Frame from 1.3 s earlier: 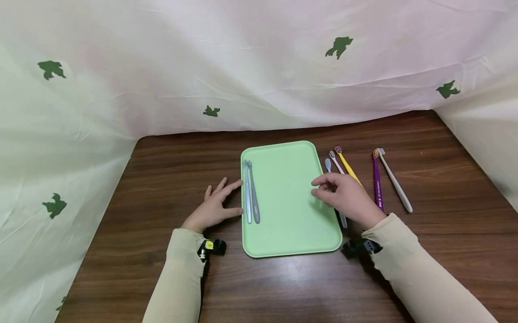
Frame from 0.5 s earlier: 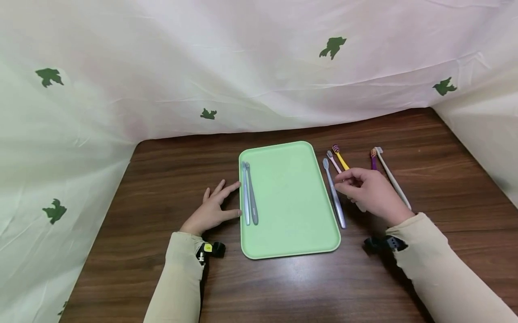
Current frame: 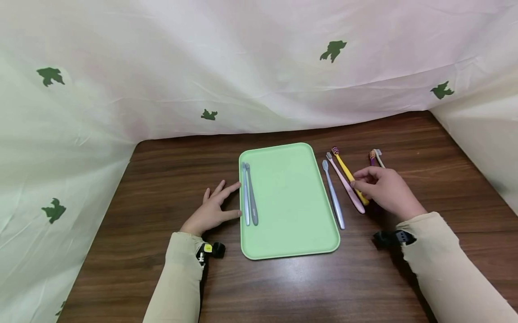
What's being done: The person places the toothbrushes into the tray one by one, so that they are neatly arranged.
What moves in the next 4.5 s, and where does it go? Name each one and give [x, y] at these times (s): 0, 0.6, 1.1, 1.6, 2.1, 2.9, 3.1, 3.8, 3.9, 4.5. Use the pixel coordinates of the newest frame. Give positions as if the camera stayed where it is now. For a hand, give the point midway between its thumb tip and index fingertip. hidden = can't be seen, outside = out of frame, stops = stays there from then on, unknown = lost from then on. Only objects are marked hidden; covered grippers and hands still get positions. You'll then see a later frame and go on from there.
light gray toothbrush: [384, 165] [384, 165] [384, 165] [388, 181] [389, 180] [387, 177] [388, 177] [389, 175] [387, 174] [380, 171]
right hand: [359, 181] [378, 174] [390, 173] [394, 177] [396, 176] [398, 173] [398, 172] [397, 172] [396, 172] [388, 168]

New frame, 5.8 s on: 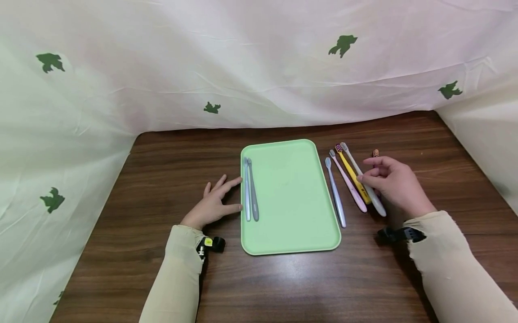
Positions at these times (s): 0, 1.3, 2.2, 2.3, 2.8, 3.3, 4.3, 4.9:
light gray toothbrush: [363, 179] [315, 185] [283, 184] [281, 184] [269, 187] [264, 186] [260, 188] [259, 188]
right hand: [367, 171] [318, 180] [285, 179] [282, 180] [270, 183] [264, 182] stops

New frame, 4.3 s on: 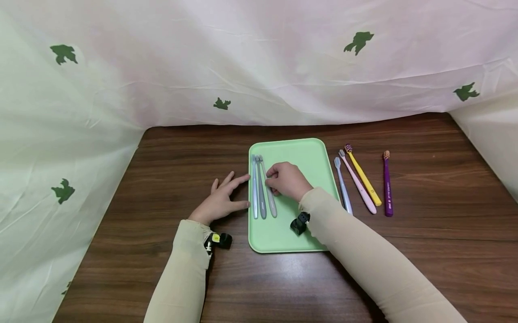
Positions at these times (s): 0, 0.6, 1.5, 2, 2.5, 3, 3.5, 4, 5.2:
right hand: [269, 180] [271, 184] [297, 189] [316, 191] [331, 184] [340, 182] [352, 176] [362, 173] [389, 170]

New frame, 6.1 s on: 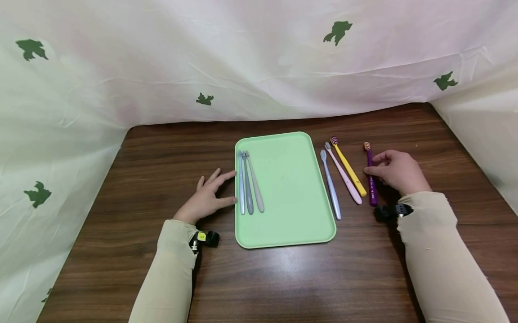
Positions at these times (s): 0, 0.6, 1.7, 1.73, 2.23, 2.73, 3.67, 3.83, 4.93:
purple toothbrush: [371, 174] [371, 175] [359, 171] [358, 171] [348, 174] [333, 179] [318, 186] [317, 186] [280, 183]
right hand: [376, 167] [375, 166] [362, 163] [361, 163] [350, 165] [335, 171] [320, 181] [318, 182] [279, 178]

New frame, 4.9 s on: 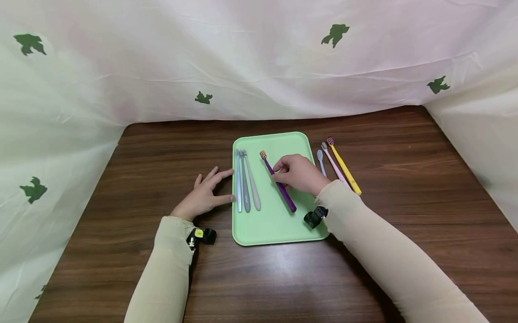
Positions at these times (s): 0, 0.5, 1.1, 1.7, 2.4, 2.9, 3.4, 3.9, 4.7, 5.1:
purple toothbrush: [278, 181] [269, 178] [261, 177] stops
right hand: [276, 176] [268, 174] [260, 173] [258, 174] [261, 174] [264, 177] [272, 182] [284, 184] [306, 177] [321, 166]

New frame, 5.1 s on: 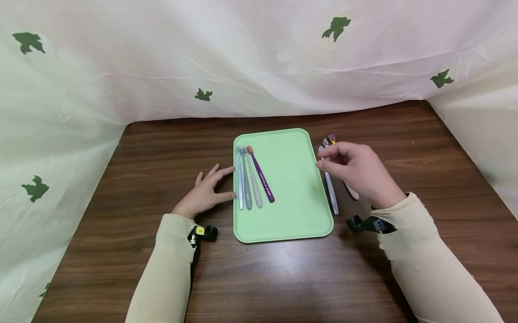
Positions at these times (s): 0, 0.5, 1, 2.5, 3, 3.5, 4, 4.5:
yellow toothbrush: [333, 141] [333, 141] [333, 141] [346, 163] [348, 163] [347, 161] [340, 159] [333, 160]
right hand: [323, 163] [334, 156] [344, 152] [353, 165] [354, 165] [353, 163] [347, 161] [339, 162]

